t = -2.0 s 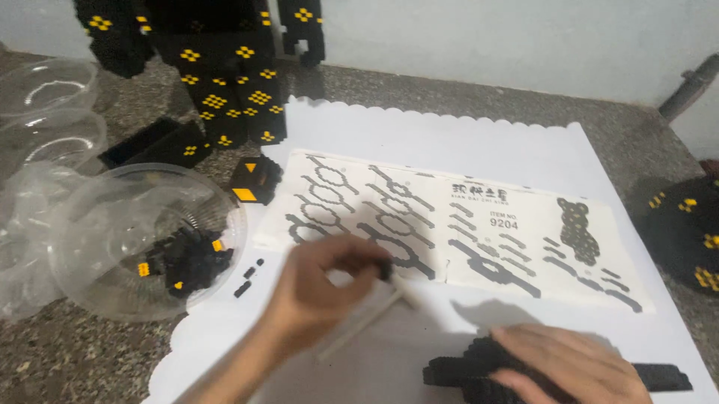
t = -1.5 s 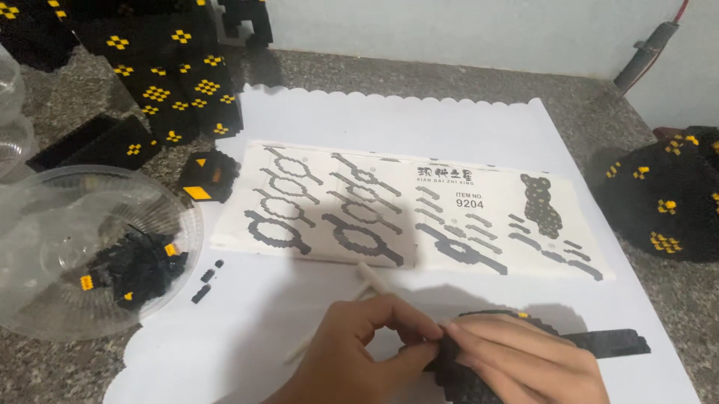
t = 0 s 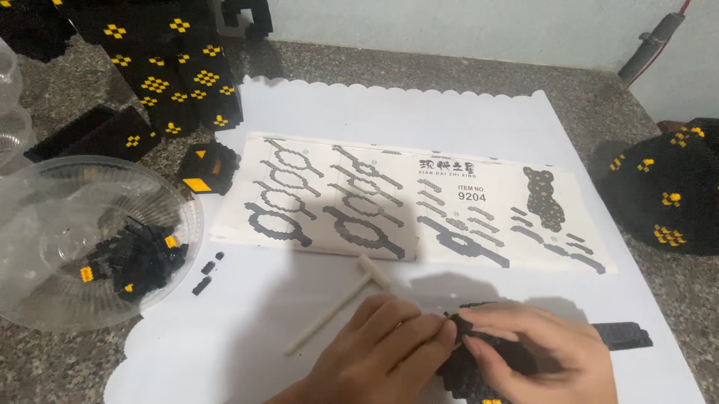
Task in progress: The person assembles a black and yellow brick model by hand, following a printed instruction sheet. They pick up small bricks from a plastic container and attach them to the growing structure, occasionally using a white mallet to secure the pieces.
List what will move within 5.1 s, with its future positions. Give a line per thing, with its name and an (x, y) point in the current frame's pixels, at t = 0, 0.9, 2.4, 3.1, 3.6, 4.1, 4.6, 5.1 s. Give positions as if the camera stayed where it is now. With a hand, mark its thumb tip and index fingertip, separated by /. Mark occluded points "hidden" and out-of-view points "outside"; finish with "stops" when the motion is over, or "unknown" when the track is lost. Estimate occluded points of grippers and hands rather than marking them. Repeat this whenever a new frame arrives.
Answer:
small black brick piece: (458, 324) (466, 329) (452, 313) (444, 309) (444, 303) (441, 296) stops
left hand: (442, 351)/(448, 332) (458, 339)/(461, 317) (441, 316)/(443, 304) (435, 309)/(440, 307) (436, 312)/(436, 307) (431, 304)/(434, 298) (430, 305)/(432, 305) (430, 304)/(437, 302)
right hand: (469, 342)/(465, 315) (466, 344)/(459, 328) (460, 320)/(452, 311) (455, 316)/(445, 310) (455, 314)/(440, 303) (451, 308)/(433, 291) (449, 312)/(433, 296) (445, 312)/(433, 300)

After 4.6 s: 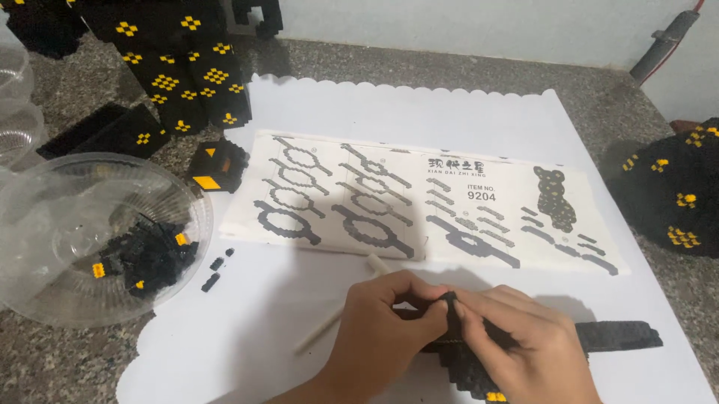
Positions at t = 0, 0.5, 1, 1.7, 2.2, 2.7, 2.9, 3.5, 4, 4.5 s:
small black brick piece: (451, 300) (450, 301) (450, 298) (385, 270) (340, 251) stops
left hand: (441, 305)/(443, 306) (441, 305)/(448, 302) (438, 301)/(444, 301) (342, 249)/(345, 244) (454, 354)/(457, 312) (446, 343)/(457, 320) (448, 341)/(457, 318) stops
right hand: (461, 313)/(444, 296) (457, 313)/(445, 301) (460, 313)/(447, 298) (555, 286)/(542, 267) (531, 307)/(536, 288) (494, 351)/(490, 329) (495, 350)/(493, 325) (492, 351)/(489, 321) (504, 334)/(494, 318) (500, 352)/(495, 317)

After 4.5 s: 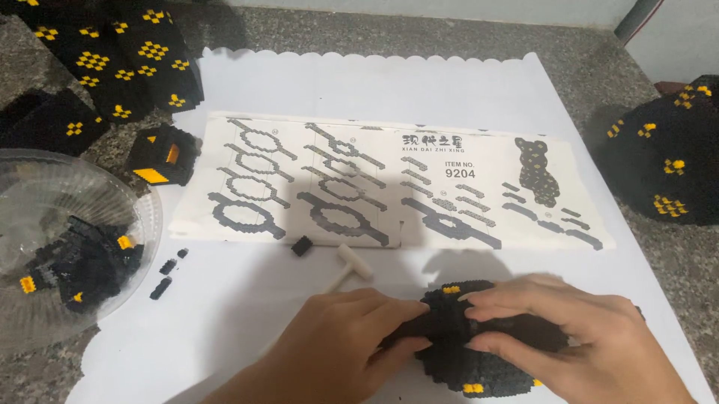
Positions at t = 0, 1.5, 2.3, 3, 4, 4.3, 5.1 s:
left hand: (422, 341)/(425, 313) (419, 341)/(425, 311) (420, 341)/(421, 314) (421, 344)/(422, 314) (424, 344)/(426, 316) (418, 341)/(428, 319) (415, 331)/(416, 298)
right hand: (478, 347)/(471, 310) (477, 344)/(474, 294) (478, 344)/(471, 294) (477, 343)/(462, 295) (494, 363)/(446, 272) (461, 384)/(446, 271) (469, 336)/(456, 281)

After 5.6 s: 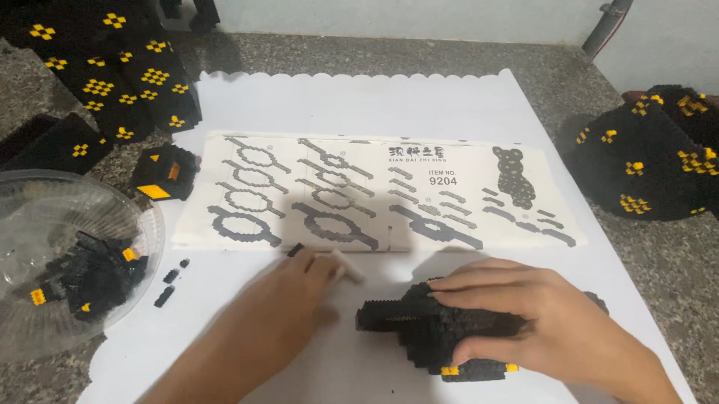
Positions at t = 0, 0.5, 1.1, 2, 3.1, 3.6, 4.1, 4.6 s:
white mallet: (339, 272) (415, 285) (447, 309) (403, 307) (455, 307) (288, 285) (277, 312) (264, 341)
black and yellow brick dome with two ears: (466, 325) (471, 328) (485, 333) (479, 335) (483, 335) (480, 332) (469, 321) (469, 327)
small black brick piece: (295, 249) (295, 249) (295, 249) (295, 249) (295, 249) (295, 249) (351, 250) (420, 250)
left hand: (326, 319)/(355, 282) (385, 309)/(414, 275) (380, 353)/(429, 308) (356, 351)/(388, 304) (399, 355)/(430, 299) (288, 301)/(284, 275) (286, 280)/(299, 276) (420, 262)/(445, 231)
right hand: (453, 361)/(433, 300) (474, 380)/(466, 290) (480, 358)/(470, 300) (477, 361)/(467, 291) (477, 359)/(468, 298) (477, 356)/(467, 287) (471, 342)/(464, 270) (436, 247)/(415, 239)

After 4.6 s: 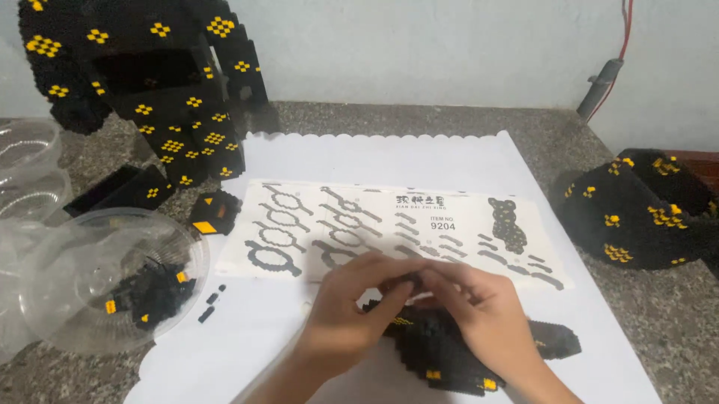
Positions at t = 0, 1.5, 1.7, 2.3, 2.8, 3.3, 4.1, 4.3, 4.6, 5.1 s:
small black brick piece: (413, 281) (427, 300) (425, 303) (426, 295) (431, 308) (428, 302) (424, 294) (428, 294) (432, 309) (432, 305)
left hand: (407, 286)/(425, 262) (428, 310)/(426, 284) (435, 313)/(427, 286) (413, 295)/(421, 281) (411, 311)/(424, 313) (418, 333)/(443, 328) (417, 297)/(424, 284) (411, 306)/(428, 283) (419, 320)/(429, 297) (415, 316)/(428, 289)
right hand: (426, 278)/(410, 272) (455, 310)/(434, 292) (455, 309)/(425, 289) (449, 302)/(441, 286) (453, 315)/(442, 293) (451, 333)/(438, 328) (441, 305)/(435, 292) (442, 306)/(435, 296) (447, 323)/(437, 293) (453, 312)/(437, 302)

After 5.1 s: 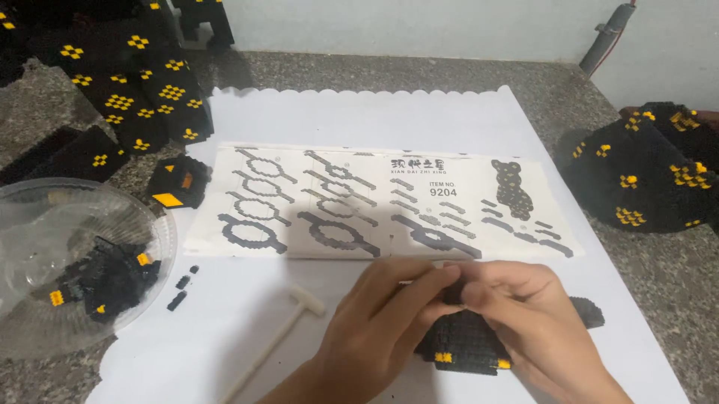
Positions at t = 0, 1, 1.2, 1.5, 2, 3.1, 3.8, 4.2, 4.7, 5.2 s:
black and yellow brick dome with two ears: (467, 330) (467, 330) (467, 330) (467, 330) (465, 323) (442, 311) (411, 305) (411, 311) (425, 315) (425, 318)
small black brick piece: (454, 291) (365, 220) (370, 224) (370, 229) (371, 232) (341, 215) (344, 212) (348, 218) (358, 287) (355, 288)
left hand: (434, 305)/(450, 271) (369, 233)/(366, 213) (372, 238)/(373, 216) (359, 231)/(378, 220) (379, 245)/(388, 227) (353, 218)/(360, 205) (341, 220)/(361, 195) (347, 223)/(364, 211) (360, 295)/(359, 286) (204, 276)/(210, 263)
right hand: (465, 291)/(446, 279) (576, 222)/(567, 203) (550, 236)/(531, 221) (534, 347)/(507, 277) (545, 347)/(521, 326) (494, 336)/(466, 292) (397, 312)/(391, 280) (406, 320)/(403, 285) stops

